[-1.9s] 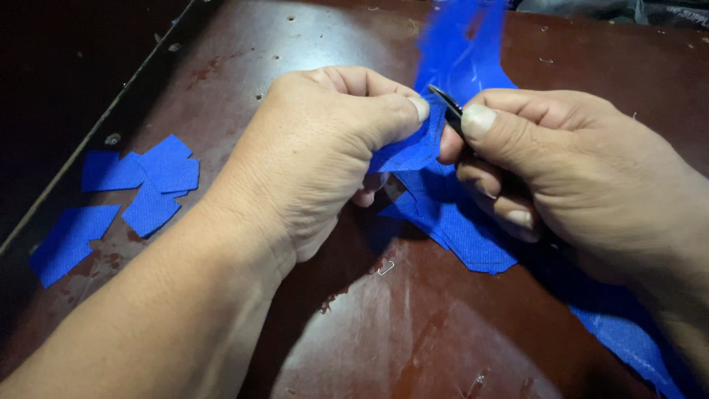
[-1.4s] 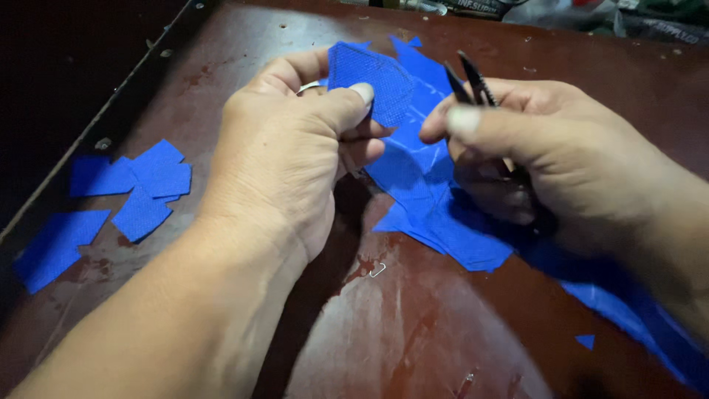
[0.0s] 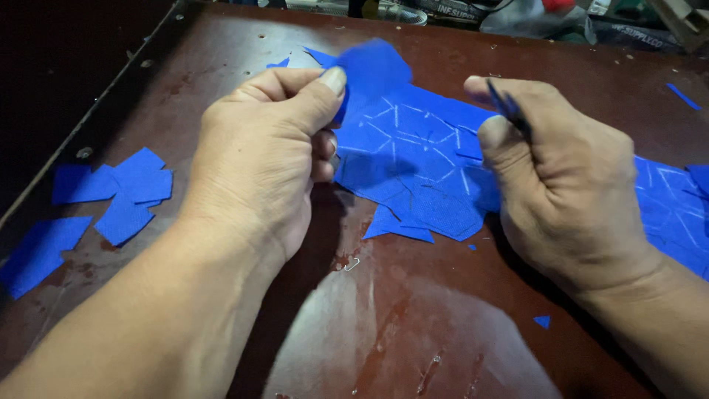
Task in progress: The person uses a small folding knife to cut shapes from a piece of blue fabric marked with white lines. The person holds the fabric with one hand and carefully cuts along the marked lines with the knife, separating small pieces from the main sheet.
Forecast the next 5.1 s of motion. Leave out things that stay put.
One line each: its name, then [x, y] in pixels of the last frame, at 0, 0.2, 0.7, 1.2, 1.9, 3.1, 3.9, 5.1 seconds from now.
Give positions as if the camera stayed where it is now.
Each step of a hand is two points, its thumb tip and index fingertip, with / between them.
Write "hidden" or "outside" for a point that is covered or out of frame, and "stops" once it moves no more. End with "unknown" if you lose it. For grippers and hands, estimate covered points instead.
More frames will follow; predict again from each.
black thread snips: [514, 116] [500, 102] [493, 89] [496, 115] [500, 118] [494, 108] [483, 175] [464, 185]
small blue fabric piece with dark outline: [371, 75] [339, 66] [345, 71] [381, 110] [390, 121] [396, 86] [386, 85] [393, 95]
left hand: [341, 73]/[326, 88] [348, 100]/[326, 98] [357, 94]/[352, 91] [379, 125]/[363, 144] [386, 137]/[387, 139] [399, 99]/[395, 104] [390, 88]/[380, 95] [405, 106]/[390, 98]
right hand: [492, 122]/[474, 87] [507, 114]/[475, 96] [498, 114]/[490, 76] [485, 127]/[482, 116] [481, 130]/[479, 110] [488, 120]/[483, 93] [472, 108]/[423, 121] [435, 131]/[415, 160]

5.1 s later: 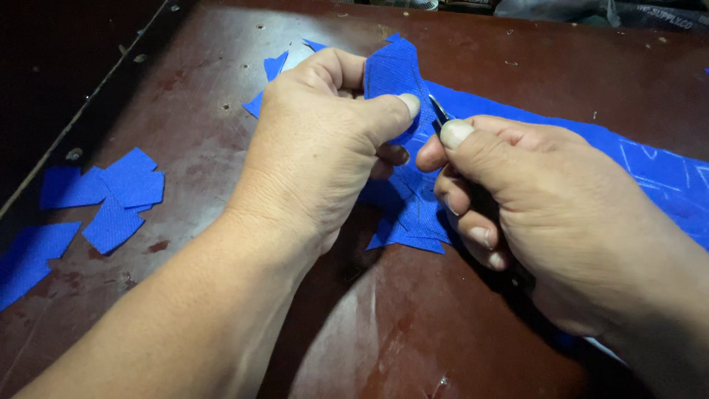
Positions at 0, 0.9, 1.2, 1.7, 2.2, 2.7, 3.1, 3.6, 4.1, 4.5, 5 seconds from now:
black thread snips: [476, 188] [476, 191] [476, 193] [478, 196] [481, 195] [482, 197] [483, 199] [487, 197] stops
small blue fabric piece with dark outline: [397, 89] [398, 91] [398, 93] [403, 97] [410, 100] [418, 105] [420, 107] [429, 114] [430, 114] [437, 120] [440, 128]
left hand: [410, 101]/[393, 92] [412, 104]/[394, 96] [410, 105]/[393, 101] [404, 69]/[377, 107] [411, 73]/[382, 112] [423, 81]/[397, 118] [420, 71]/[384, 118] [432, 87]/[402, 132] [425, 85]/[400, 122] [432, 89]/[403, 127] [438, 95]/[409, 134]
right hand: [444, 129]/[421, 161] [442, 132]/[423, 165] [442, 132]/[426, 167] [443, 133]/[427, 168] [450, 131]/[427, 170] [451, 119]/[459, 199] [452, 120]/[465, 198] [455, 122]/[465, 184] [456, 123]/[466, 179] [459, 123]/[472, 178] [461, 123]/[473, 174]

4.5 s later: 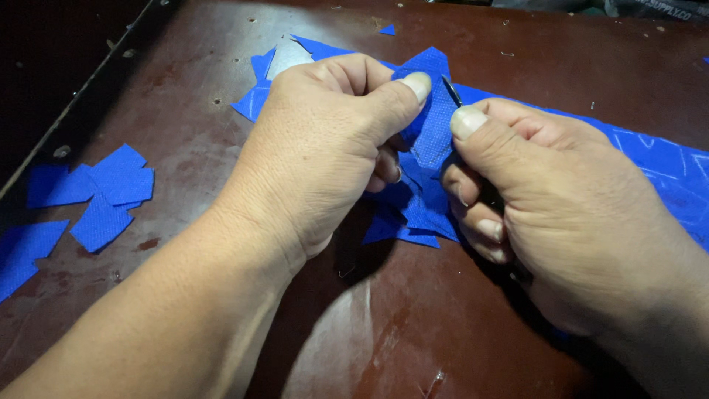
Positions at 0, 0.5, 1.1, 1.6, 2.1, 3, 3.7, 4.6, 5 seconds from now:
black thread snips: [485, 188] [487, 189] [489, 188] [490, 180] [488, 183] [507, 165] [529, 156] [481, 182] [485, 182]
small blue fabric piece with dark outline: [430, 109] [434, 117] [437, 118] [432, 112] [422, 108] [400, 84] [437, 100] [422, 105] [428, 108]
left hand: [425, 77]/[395, 116] [431, 83]/[401, 123] [439, 93]/[401, 129] [421, 79]/[398, 119] [412, 77]/[381, 105] [399, 110]/[400, 87] [428, 118]/[423, 93] [408, 98]/[397, 120] [415, 105]/[393, 125]
right hand: [453, 112]/[466, 168] [456, 112]/[467, 164] [453, 108]/[471, 172] [465, 108]/[463, 164] [468, 115]/[462, 173] [502, 73]/[449, 119] [489, 109]/[477, 100] [461, 105]/[431, 146] [465, 103]/[440, 152]

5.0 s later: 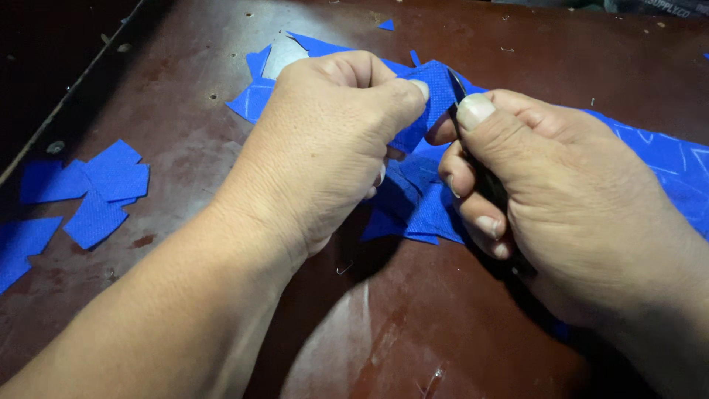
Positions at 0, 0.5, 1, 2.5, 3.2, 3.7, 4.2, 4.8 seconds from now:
black thread snips: [485, 177] [486, 176] [487, 179] [525, 146] [480, 173] [478, 177] stops
small blue fabric piece with dark outline: [428, 102] [430, 103] [430, 101] [438, 104] [394, 65] [403, 72] stops
left hand: [414, 99]/[392, 119] [417, 99]/[391, 119] [421, 95]/[394, 120] [452, 131]/[424, 141] [389, 80]/[379, 93] [395, 85]/[388, 100] [402, 85]/[388, 104] [404, 81]/[390, 107]
right hand: [465, 97]/[439, 146] [463, 97]/[443, 140] [462, 97]/[440, 140] [469, 114]/[492, 115] [462, 98]/[416, 144] [456, 102]/[420, 141] stops

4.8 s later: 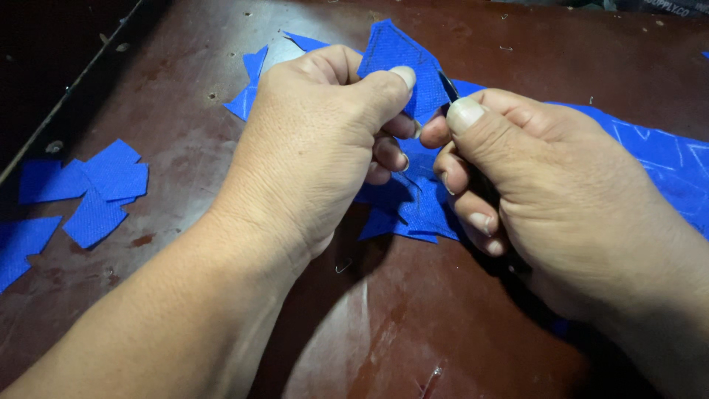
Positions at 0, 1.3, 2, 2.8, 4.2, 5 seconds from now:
black thread snips: [479, 180] [483, 178] [484, 171] [481, 175] [463, 182] [465, 183]
left hand: [402, 79]/[388, 106] [420, 89]/[409, 111] [392, 105]/[384, 92] [385, 80]/[392, 77] [391, 65]/[383, 77] [392, 68]/[382, 86]
right hand: [454, 102]/[423, 141] [458, 90]/[454, 166] [466, 84]/[419, 137] [459, 105]/[401, 140] [436, 121]/[404, 158] [437, 120]/[405, 157]

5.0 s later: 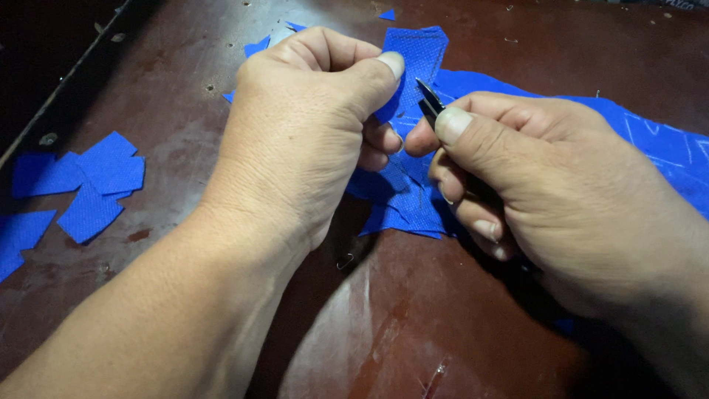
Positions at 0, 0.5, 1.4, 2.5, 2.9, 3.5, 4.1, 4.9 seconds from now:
small blue fabric piece with dark outline: [411, 69] [411, 71] [397, 63] [412, 82] [413, 83] [404, 61] [383, 49] [414, 79]
left hand: [397, 57]/[386, 77] [398, 58]/[387, 77] [378, 56]/[374, 39] [387, 61]/[397, 47] [390, 61]/[402, 48] [381, 62]/[387, 32] [390, 64]/[368, 52] [412, 71]/[394, 83]
right hand: [443, 112]/[409, 150] [441, 110]/[412, 150] [448, 112]/[406, 154] [439, 117]/[401, 167] [434, 123]/[401, 170] [442, 114]/[409, 169] [462, 97]/[409, 140] [458, 96]/[450, 168]

